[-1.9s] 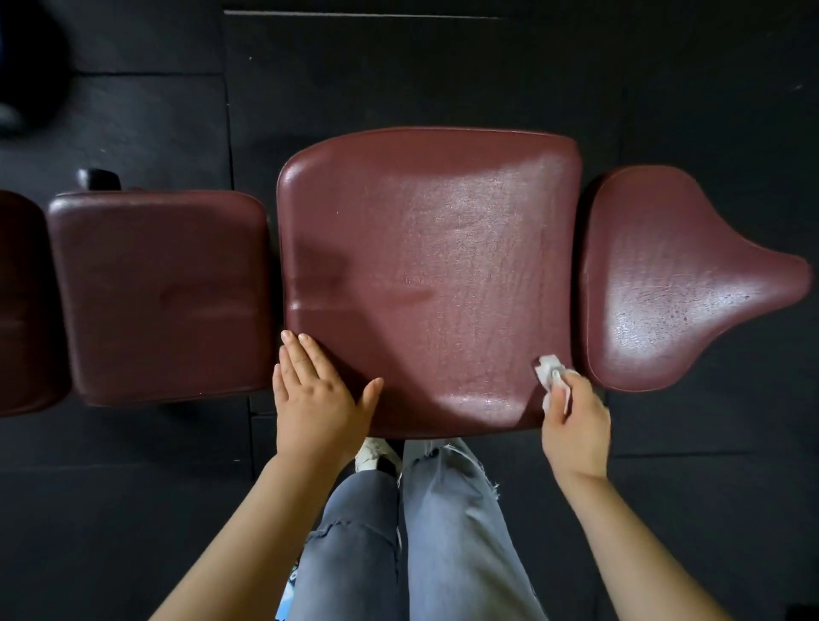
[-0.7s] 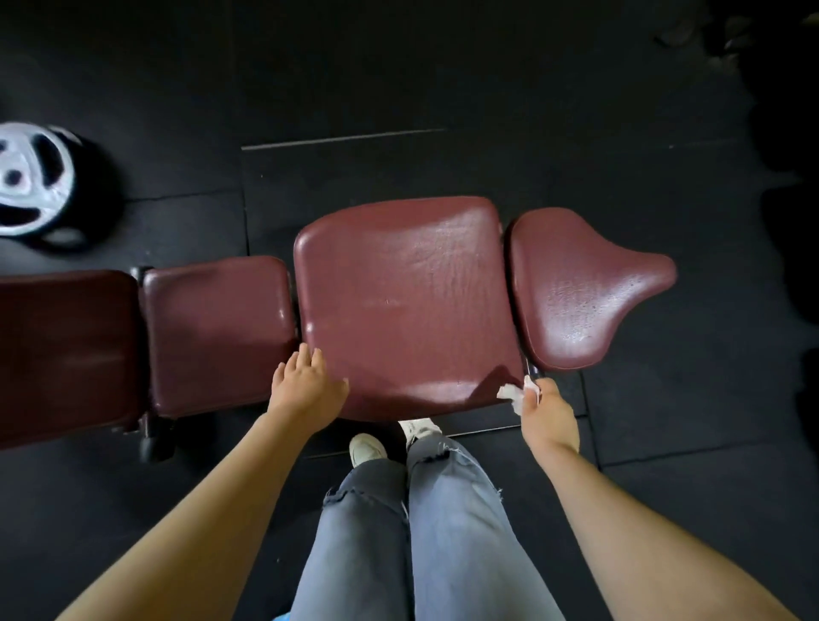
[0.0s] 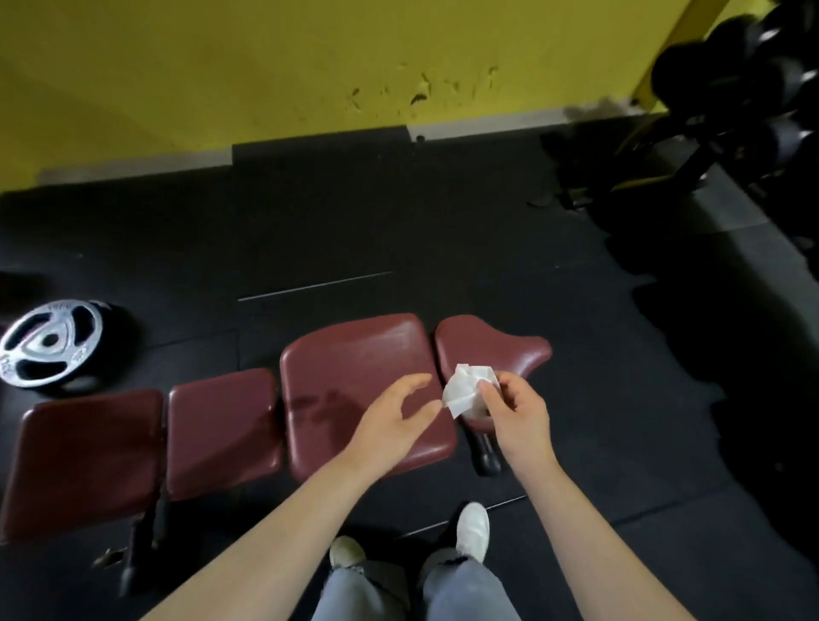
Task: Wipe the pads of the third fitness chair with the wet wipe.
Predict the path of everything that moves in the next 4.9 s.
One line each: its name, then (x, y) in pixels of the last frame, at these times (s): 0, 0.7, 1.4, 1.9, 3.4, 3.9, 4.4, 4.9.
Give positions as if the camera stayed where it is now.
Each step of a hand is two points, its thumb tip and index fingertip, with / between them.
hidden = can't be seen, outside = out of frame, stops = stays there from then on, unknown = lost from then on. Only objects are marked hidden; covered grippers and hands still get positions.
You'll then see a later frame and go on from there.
white wet wipe: (468, 389) (633, 362) (573, 301) (557, 293) (470, 312) (474, 314) (493, 320) (500, 333)
left hand: (439, 404)/(433, 376) (601, 351)/(610, 356) (528, 301)/(534, 301) (545, 284)/(548, 277) (465, 381)/(463, 376) (461, 388)/(460, 380) (468, 391)/(469, 384) (475, 404)/(464, 387)
right hand: (483, 383)/(478, 385) (661, 352)/(640, 356) (613, 291)/(610, 289) (580, 298)/(573, 294) (477, 315)/(466, 309) (484, 326)/(475, 306) (503, 322)/(495, 323) (514, 339)/(504, 340)

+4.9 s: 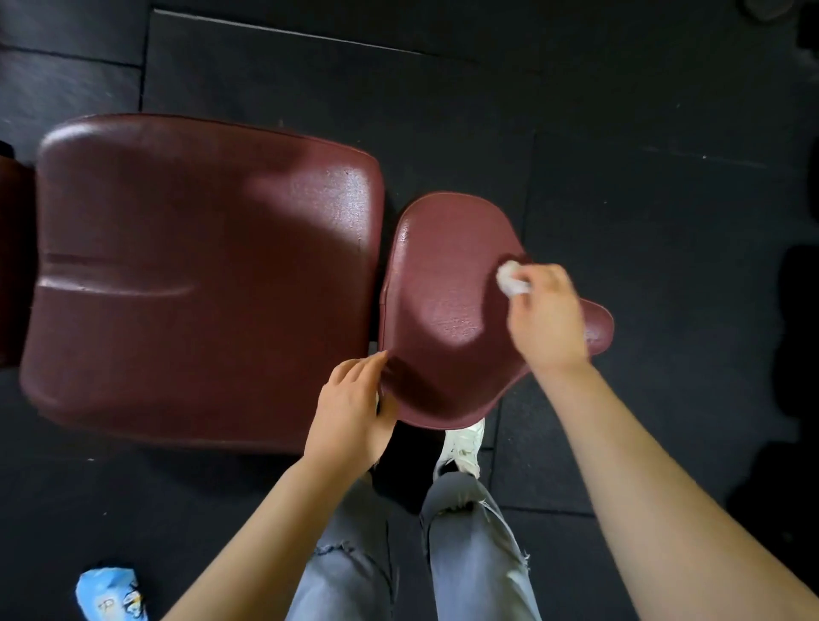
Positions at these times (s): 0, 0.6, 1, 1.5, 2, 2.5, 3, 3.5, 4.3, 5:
white wet wipe: (511, 278) (503, 278) (508, 303) (613, 335) (382, 330) (489, 383) (475, 386) (395, 411) (405, 222) (421, 222)
left hand: (390, 394)/(388, 351) (383, 389)/(387, 350) (362, 387)/(377, 347) (362, 396)/(382, 346) (356, 393)/(381, 363) (359, 406)/(384, 360) (347, 427)/(359, 379) (351, 421)/(367, 376) (357, 419)/(373, 373) (384, 404)/(382, 351)
right hand: (531, 301)/(510, 295) (523, 312)/(497, 296) (511, 326)/(495, 310) (619, 352)/(611, 337) (378, 351)/(373, 346) (496, 390)/(486, 379) (489, 395)/(471, 397) (422, 424)/(402, 414) (418, 220)/(417, 217) (450, 236)/(440, 225)

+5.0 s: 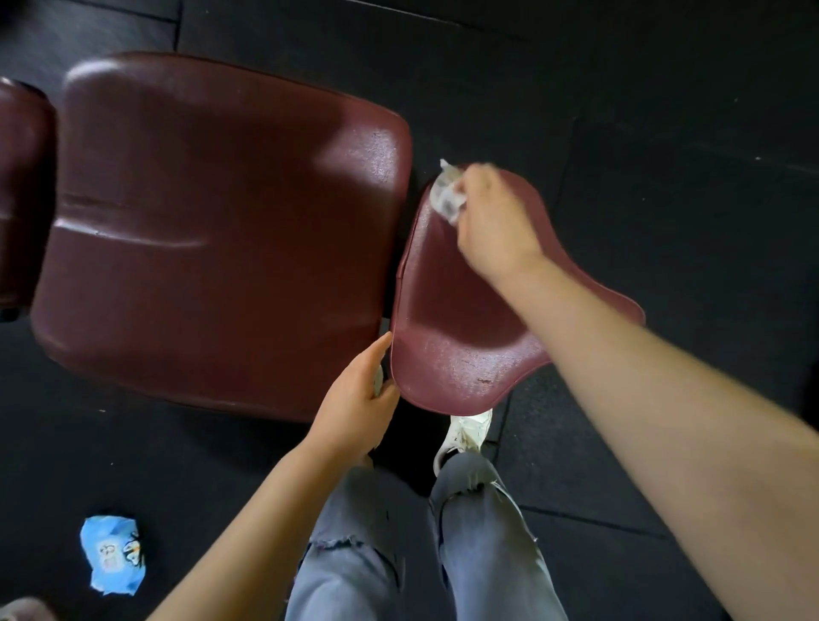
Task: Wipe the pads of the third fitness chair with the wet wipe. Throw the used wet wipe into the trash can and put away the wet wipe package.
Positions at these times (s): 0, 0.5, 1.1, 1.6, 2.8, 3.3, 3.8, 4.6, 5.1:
white wet wipe: (447, 193) (484, 182) (466, 274) (517, 208) (566, 263) (576, 320) (621, 342) (801, 404) hidden
left hand: (391, 379)/(394, 325) (400, 382)/(393, 328) (418, 387)/(397, 327) (418, 387)/(394, 326) (420, 385)/(408, 324) (419, 388)/(413, 328) (423, 399)/(406, 343) (388, 535)/(359, 394) unknown
right hand: (476, 211)/(466, 199) (499, 209)/(490, 198) (489, 285)/(472, 251) (540, 214)/(538, 208) (584, 285)/(584, 276) (608, 322)/(601, 319) (657, 344)/(650, 338) outside unknown

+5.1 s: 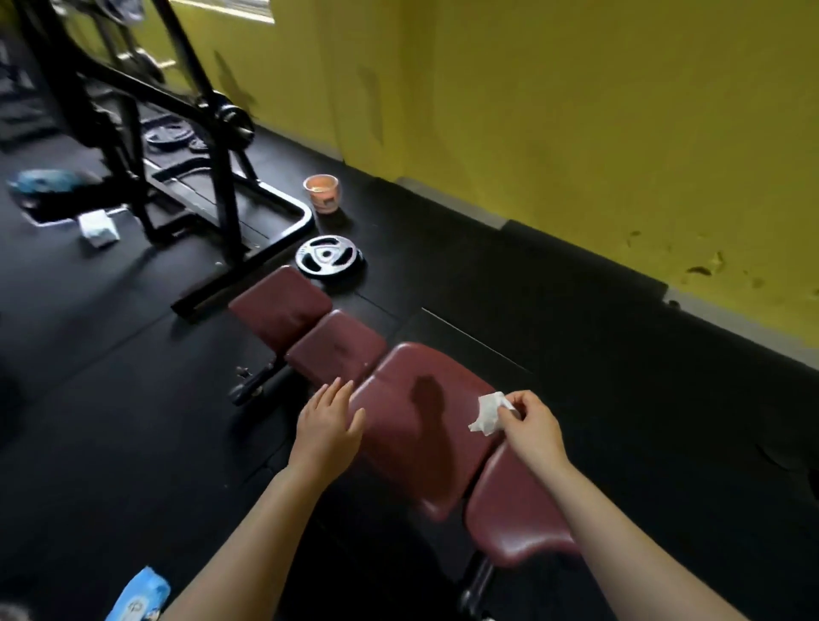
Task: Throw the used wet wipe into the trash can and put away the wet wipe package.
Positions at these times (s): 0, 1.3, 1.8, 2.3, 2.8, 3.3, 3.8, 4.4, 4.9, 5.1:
white wet wipe: (490, 412) outside outside outside outside hidden hidden hidden hidden hidden
blue penguin wet wipe package: (138, 599) (138, 599) (138, 599) (138, 599) (138, 599) (138, 599) (138, 599) outside (75, 608) (35, 587)
left hand: (361, 404)/(349, 376) outside outside outside outside outside outside outside outside outside
right hand: (503, 406)/(502, 409) outside outside outside outside outside (100, 609)/(92, 620) (122, 619)/(106, 617) (68, 602)/(55, 597) (28, 582)/(13, 574)

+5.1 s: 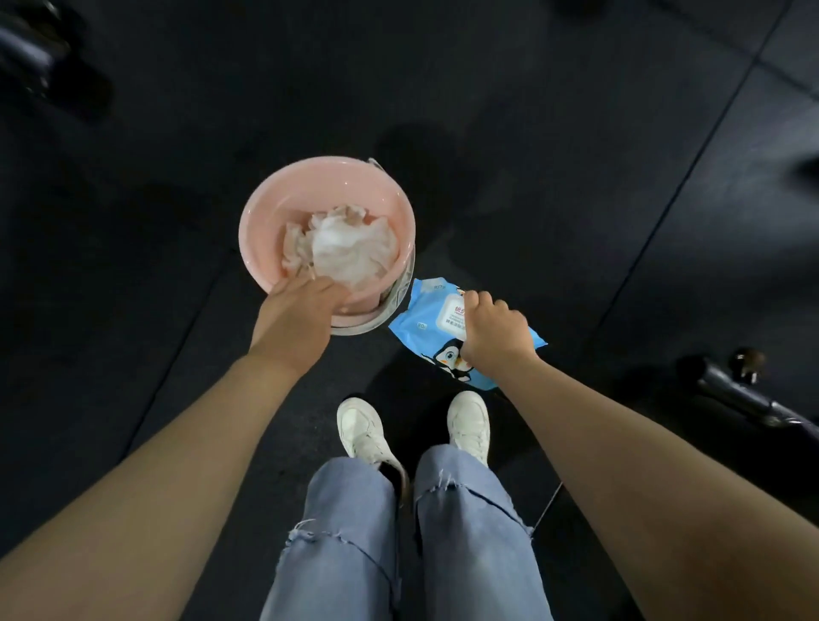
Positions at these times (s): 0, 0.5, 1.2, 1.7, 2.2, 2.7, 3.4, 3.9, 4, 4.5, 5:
blue penguin wet wipe package: (456, 333) (676, 426) hidden hidden hidden outside outside outside outside outside outside
pink trash bucket: (328, 241) (324, 181) hidden hidden hidden hidden hidden hidden outside outside outside
left hand: (313, 313)/(338, 302) (307, 451)/(347, 443) unknown
right hand: (466, 341)/(471, 302) (738, 481)/outside unknown

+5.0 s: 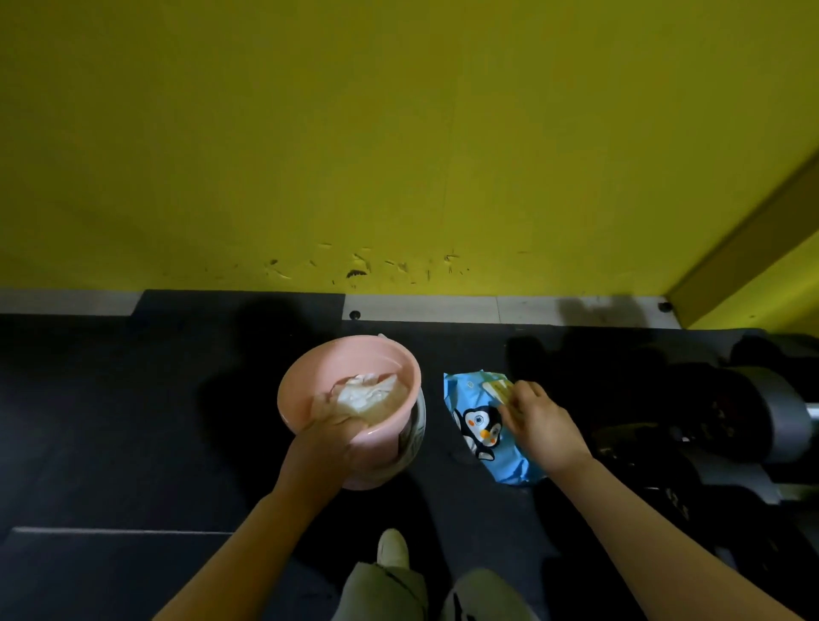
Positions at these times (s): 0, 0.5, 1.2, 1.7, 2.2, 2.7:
blue penguin wet wipe package: (490, 426) (476, 293) (459, 254) (441, 283) (439, 297) (437, 299)
pink trash bucket: (351, 405) (374, 272) (379, 220) (381, 257) (388, 287) (390, 290)
left hand: (358, 467)/(363, 445) (378, 291)/(376, 305) (383, 231)/(379, 237) (384, 272)/(389, 270) (384, 306)/(393, 305) (382, 311)/(391, 306)
right hand: (500, 407)/(516, 407) (478, 279)/(492, 282) (458, 248)/(469, 246) (442, 285)/(447, 277) (445, 299)/(444, 291) (448, 312)/(445, 301)

